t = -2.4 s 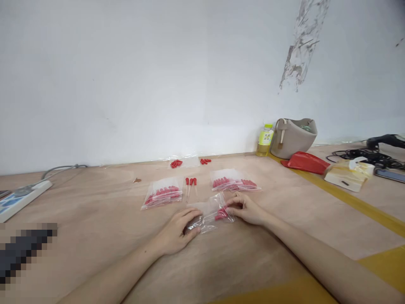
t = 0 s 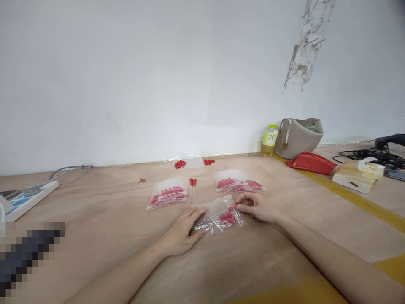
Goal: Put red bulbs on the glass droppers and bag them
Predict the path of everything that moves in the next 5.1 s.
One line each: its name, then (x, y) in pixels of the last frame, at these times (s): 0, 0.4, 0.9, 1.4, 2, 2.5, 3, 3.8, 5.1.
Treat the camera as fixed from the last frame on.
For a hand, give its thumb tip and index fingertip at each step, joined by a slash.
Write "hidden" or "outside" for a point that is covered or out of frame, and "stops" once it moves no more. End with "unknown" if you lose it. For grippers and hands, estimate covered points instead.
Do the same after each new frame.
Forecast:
glass dropper with red bulb: (194, 187) (194, 187) (194, 187) (201, 182) (247, 189) (228, 204) hidden hidden hidden
glass dropper with red bulb: (191, 187) (191, 187) (191, 187) (191, 187) (191, 187) (191, 187) (191, 187) (193, 182) (242, 192)
clear zip bag of droppers: (216, 216) (217, 216) (216, 218) (215, 219) (217, 217) (216, 215) (216, 216) (210, 222) (217, 218)
left hand: (204, 230)/(210, 209) (205, 230)/(211, 211) (205, 231)/(211, 217) (204, 231)/(210, 217) (205, 230)/(210, 217) (205, 230)/(210, 212) (205, 229)/(210, 214) stops
right hand: (237, 206)/(239, 204) (232, 206)/(227, 206) (201, 184)/(202, 180) (199, 173)/(200, 176) (248, 181)/(251, 181) (232, 205)/(232, 201) (227, 203)/(228, 207) (189, 177)/(192, 173) (242, 189)/(250, 186)

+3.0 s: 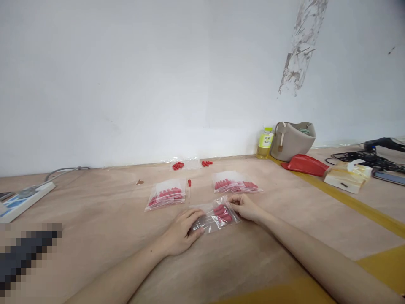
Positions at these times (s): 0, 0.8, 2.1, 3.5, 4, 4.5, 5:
glass dropper with red bulb: (189, 187) (191, 183) (239, 193) hidden hidden hidden hidden
clear zip bag of droppers: (214, 216) (208, 222) (215, 217) (217, 218) (219, 222) (205, 196) (204, 194)
left hand: (204, 229)/(209, 214) (203, 232)/(209, 216) (203, 230)/(209, 216) (203, 230)/(211, 216) (220, 232)/(217, 213) (202, 211)/(207, 199) (198, 209)/(201, 201)
right hand: (225, 203)/(226, 208) (187, 178)/(190, 175) (239, 190)/(246, 187) (230, 198)/(228, 196) (238, 230)/(230, 216) (219, 202)/(208, 199) (219, 198)/(216, 201)

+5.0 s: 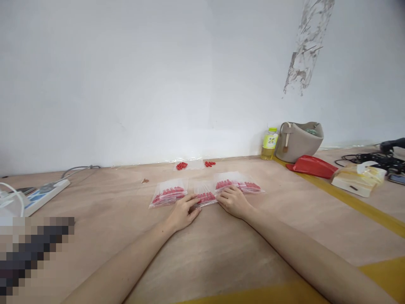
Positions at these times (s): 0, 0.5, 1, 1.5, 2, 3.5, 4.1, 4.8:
clear zip bag of droppers: (205, 194) (206, 194) (205, 195) (202, 193) (201, 193) (201, 193) (200, 193) (263, 181)
left hand: (199, 208)/(203, 200) (195, 204)/(199, 204) (196, 204)/(194, 208) (197, 204)/(196, 206) (194, 202)/(195, 204) (193, 201)/(190, 205) (195, 204)/(196, 200) (199, 201)/(204, 200)
right hand: (220, 198)/(218, 201) (219, 199)/(217, 200) (220, 197)/(222, 201) (201, 201)/(202, 204) (203, 200)/(202, 201) (215, 196)/(215, 200) (209, 199)/(207, 199) (276, 185)/(270, 185)

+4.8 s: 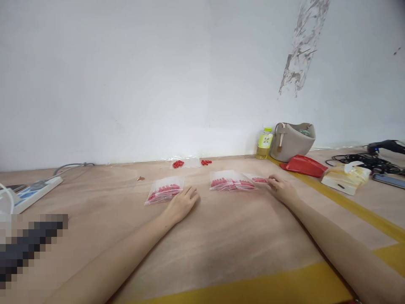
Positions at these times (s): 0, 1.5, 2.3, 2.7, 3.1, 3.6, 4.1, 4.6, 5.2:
clear zip bag of droppers: (221, 179) (200, 187) (200, 186) (200, 185) (200, 185) (198, 185) (198, 185) (198, 185) (196, 187)
right hand: (269, 183)/(264, 183) (214, 193)/(211, 195) (218, 190)/(213, 194) (216, 190)/(213, 192) (216, 189)/(214, 192) (202, 193)/(202, 196) (200, 194)/(201, 196) (210, 190)/(208, 192) (207, 194)/(202, 190)

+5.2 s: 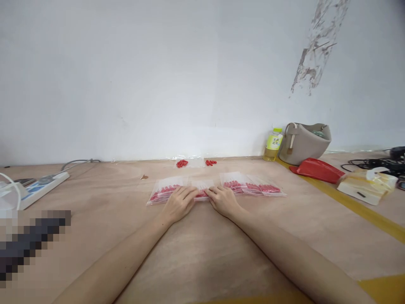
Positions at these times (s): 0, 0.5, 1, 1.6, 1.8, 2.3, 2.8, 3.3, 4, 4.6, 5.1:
clear zip bag of droppers: (201, 190) (255, 173) (257, 177) (259, 184) stops
clear zip bag of droppers: (232, 182) (232, 182) (234, 182) (202, 188) (201, 188) (203, 187) (204, 187) (203, 187) (203, 187) (200, 185) (204, 187)
left hand: (194, 198)/(200, 193) (194, 197)/(199, 195) (232, 193)/(233, 181) (203, 200)/(205, 191) (200, 200)/(203, 187) (199, 199)/(203, 189) (194, 197)/(201, 193) (194, 197)/(196, 197) stops
right hand: (211, 196)/(206, 191) (265, 176)/(257, 171) (251, 193)/(248, 185) (236, 180)/(234, 182) (218, 188)/(218, 190) (218, 196)/(214, 192) (217, 192)/(213, 194) (217, 193)/(215, 196) (213, 193)/(214, 195) (200, 194)/(200, 197) (222, 190)/(221, 194)

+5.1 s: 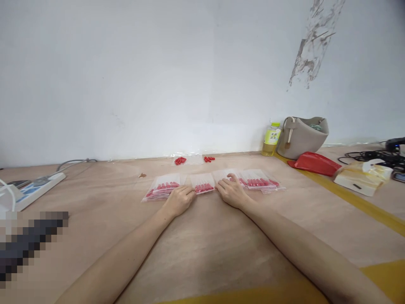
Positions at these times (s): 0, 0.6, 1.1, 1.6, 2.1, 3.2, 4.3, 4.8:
clear zip bag of droppers: (202, 184) (215, 177) (259, 178) stops
clear zip bag of droppers: (230, 176) (230, 176) (230, 176) (218, 184) (201, 188) stops
left hand: (195, 194)/(196, 196) (197, 196)/(199, 185) (215, 197)/(217, 186) (217, 197)/(218, 187) (198, 200)/(201, 191) (195, 196)/(195, 199) (196, 197)/(197, 199) (197, 199)/(198, 187)
right hand: (220, 186)/(219, 190) (226, 180)/(219, 174) (267, 182)/(260, 176) (233, 192)/(230, 188) (216, 193)/(215, 194) (217, 192)/(218, 195) (222, 188)/(221, 191) (214, 191)/(208, 188)

